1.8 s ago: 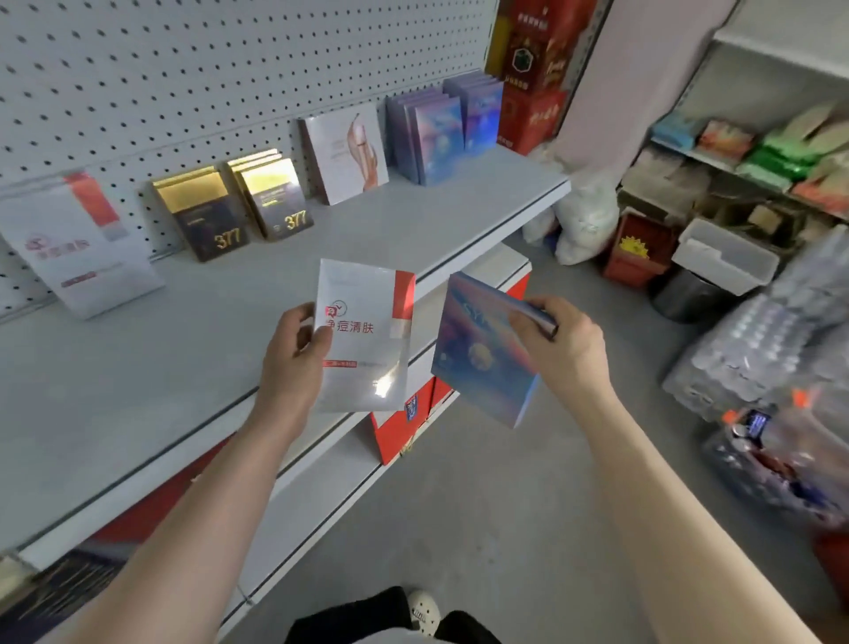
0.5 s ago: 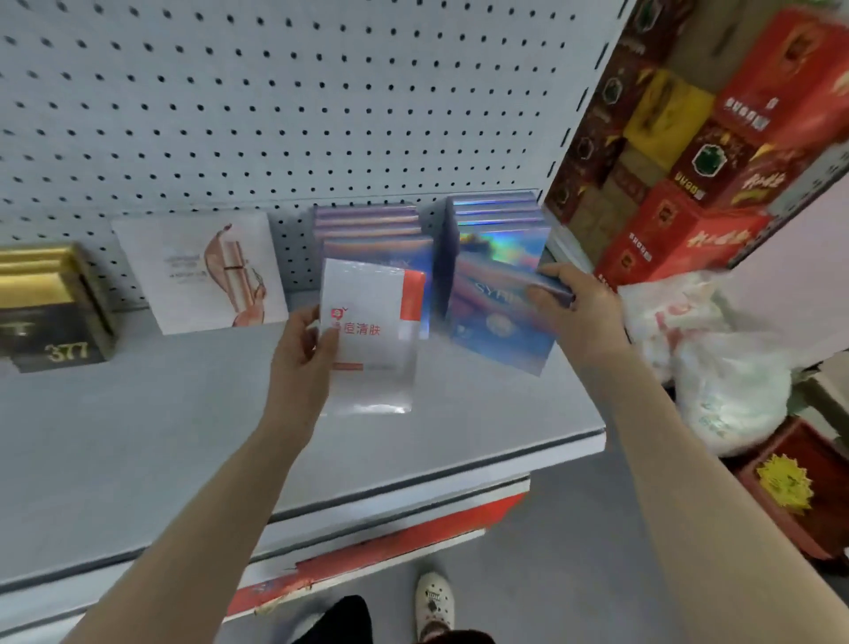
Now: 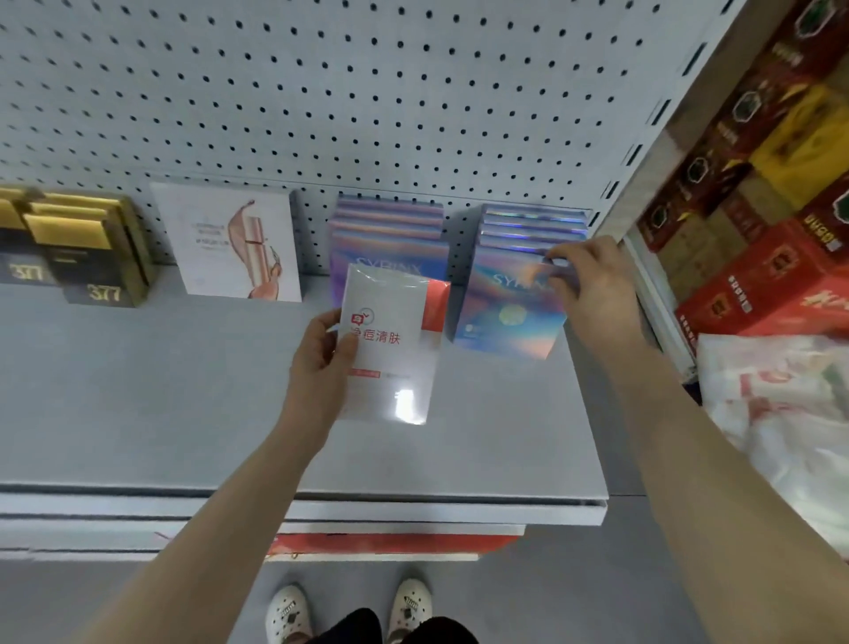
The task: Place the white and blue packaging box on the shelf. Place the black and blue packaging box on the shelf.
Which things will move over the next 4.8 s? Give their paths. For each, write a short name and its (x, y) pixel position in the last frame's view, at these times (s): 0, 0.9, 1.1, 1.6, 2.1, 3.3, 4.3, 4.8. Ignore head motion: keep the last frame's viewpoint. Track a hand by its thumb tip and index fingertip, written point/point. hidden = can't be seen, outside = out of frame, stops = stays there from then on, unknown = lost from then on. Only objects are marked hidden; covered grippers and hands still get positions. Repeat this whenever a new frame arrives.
white box with red corner: (391, 344) (215, 372) (84, 362) outside outside outside stops
left hand: (348, 334)/(349, 312) (134, 380)/(148, 356) (2, 395)/(19, 366) outside outside outside outside outside
right hand: (563, 280)/(557, 259) (193, 323)/(179, 309) (52, 313)/(41, 297) outside outside outside outside outside

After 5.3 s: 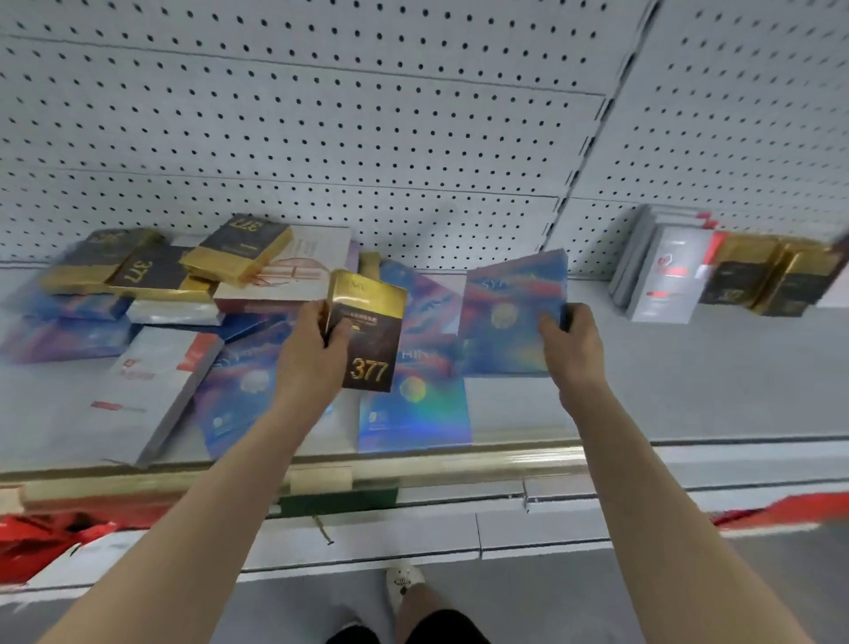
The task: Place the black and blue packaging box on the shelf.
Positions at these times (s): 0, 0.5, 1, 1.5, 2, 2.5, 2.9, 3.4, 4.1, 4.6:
black and gold 377 box: (363, 332) (547, 379) outside outside outside outside outside outside (768, 286) (723, 285)
blue holographic box: (512, 315) (703, 404) outside outside outside outside outside outside outside outside
left hand: (343, 318)/(338, 304) (543, 364)/(534, 353) outside outside outside outside outside outside (772, 338)/(756, 317) (742, 338)/(725, 311)
right hand: (546, 312)/(552, 316) (776, 413)/(773, 417) outside outside outside outside outside outside (825, 266)/(814, 252) (779, 275)/(768, 250)

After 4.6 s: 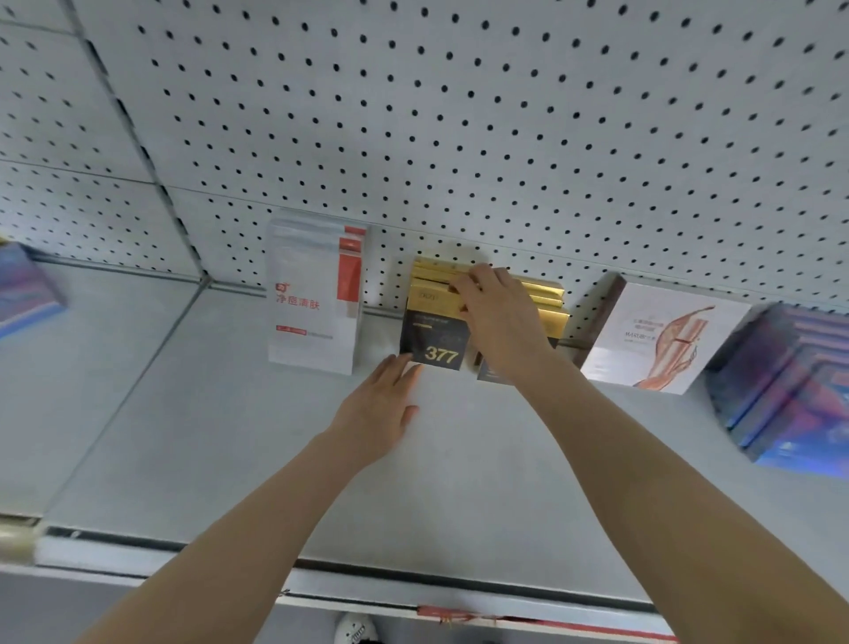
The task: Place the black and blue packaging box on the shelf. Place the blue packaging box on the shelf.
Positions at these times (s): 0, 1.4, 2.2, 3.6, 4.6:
left hand: (413, 403)/(413, 363) outside outside outside outside
right hand: (477, 325)/(459, 289) (79, 563)/(68, 519) outside outside outside

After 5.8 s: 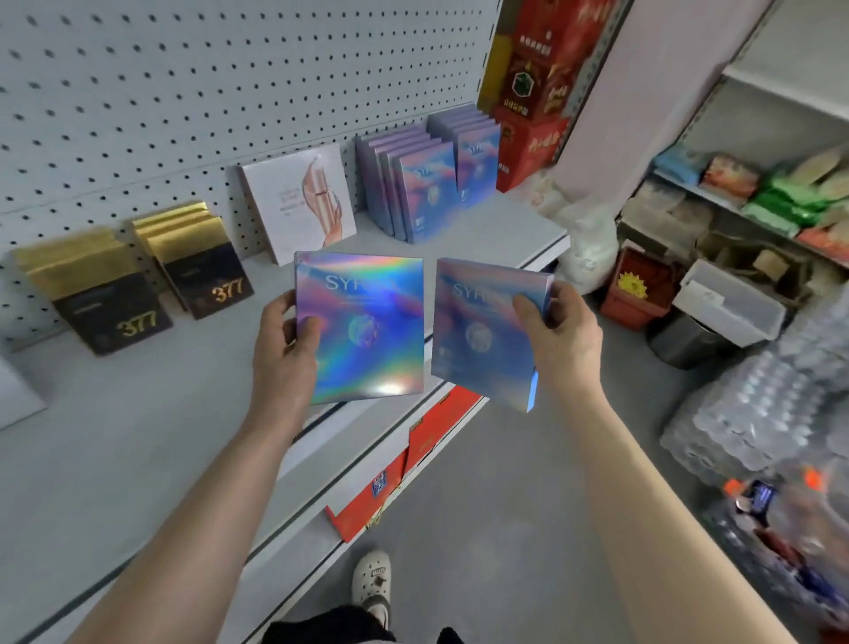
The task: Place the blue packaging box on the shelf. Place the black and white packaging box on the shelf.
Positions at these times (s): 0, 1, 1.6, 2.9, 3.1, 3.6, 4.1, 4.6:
blue holographic box: (361, 327) (440, 210) (446, 215) (424, 208) (434, 206) (431, 199) stops
blue holographic box: (488, 332) (498, 176) (486, 171) (491, 164) stops
left hand: (314, 315)/(303, 294) (427, 204)/(412, 187) (445, 200)/(420, 196) (432, 262)/(422, 238) (414, 261)/(402, 243) (279, 474)/(257, 451) outside unknown
right hand: (525, 300)/(535, 305) (523, 146)/(520, 133) (500, 140)/(498, 117) (439, 180)/(425, 155) (434, 179)/(419, 171) (333, 366)/(306, 356) outside outside

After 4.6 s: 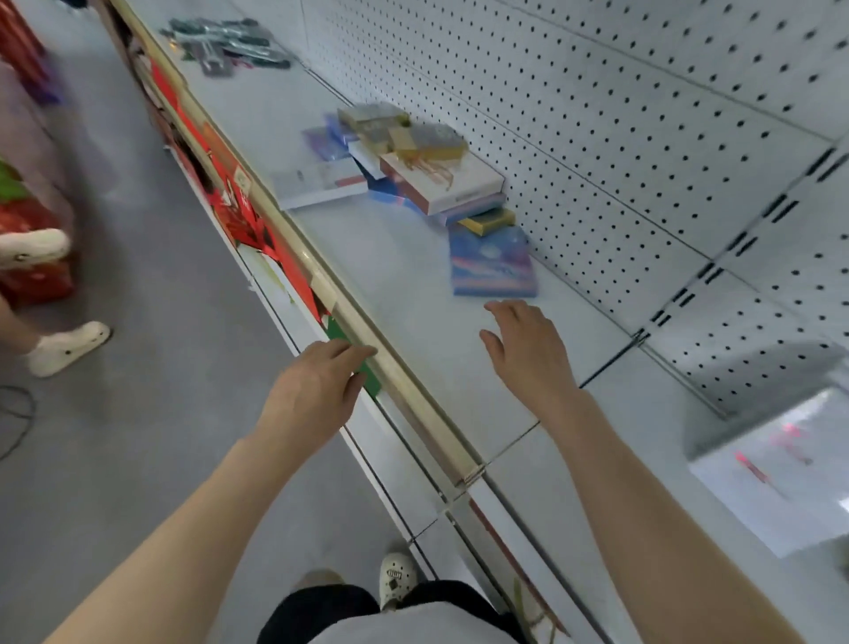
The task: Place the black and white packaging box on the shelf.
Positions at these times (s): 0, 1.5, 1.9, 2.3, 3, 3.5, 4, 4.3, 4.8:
black and gold 377 box: (427, 141) (378, 134) (364, 160) (370, 165) (354, 196) (391, 277) (538, 570) outside (792, 620)
white box with serum bottle picture: (444, 179) (442, 196) (446, 197) (453, 180) (432, 204) (470, 337) outside outside outside
left hand: (355, 379)/(370, 355) (362, 128)/(359, 121) (351, 155)/(346, 145) (355, 156)/(351, 148) (349, 190)/(349, 174) (404, 254)/(414, 231) (575, 540)/(594, 506) outside (821, 573)/(815, 536)
right hand: (488, 336)/(493, 312) (444, 202)/(501, 200) (455, 202)/(488, 221) (476, 191)/(498, 191) (431, 220)/(458, 236) (475, 364)/(505, 391) outside outside outside

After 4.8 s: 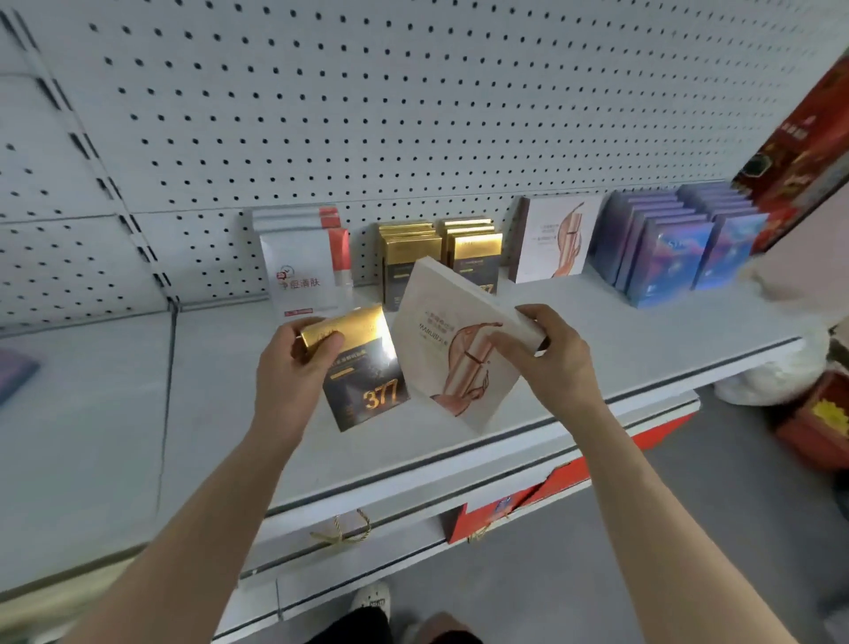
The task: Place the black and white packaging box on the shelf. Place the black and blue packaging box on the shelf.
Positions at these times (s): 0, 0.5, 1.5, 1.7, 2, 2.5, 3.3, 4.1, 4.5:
black and gold 377 box: (356, 368) (228, 405) (489, 312) (499, 309) (489, 309) (500, 285) (482, 273) hidden hidden
white box with serum bottle picture: (463, 344) (324, 340) (589, 265) (566, 248) (560, 242) (579, 231) (579, 231) hidden hidden
left hand: (336, 335)/(322, 321) (189, 378)/(169, 370) (472, 289)/(461, 280) (483, 286)/(469, 278) (474, 288)/(457, 282) (443, 278)/(429, 253) (434, 287)/(429, 250) outside outside
right hand: (498, 332)/(511, 315) (347, 312)/(352, 284) (611, 242)/(609, 225) (592, 230)/(585, 212) (574, 226)/(571, 198) (505, 265)/(494, 251) (484, 266)/(486, 240) (193, 554)/(171, 526) outside

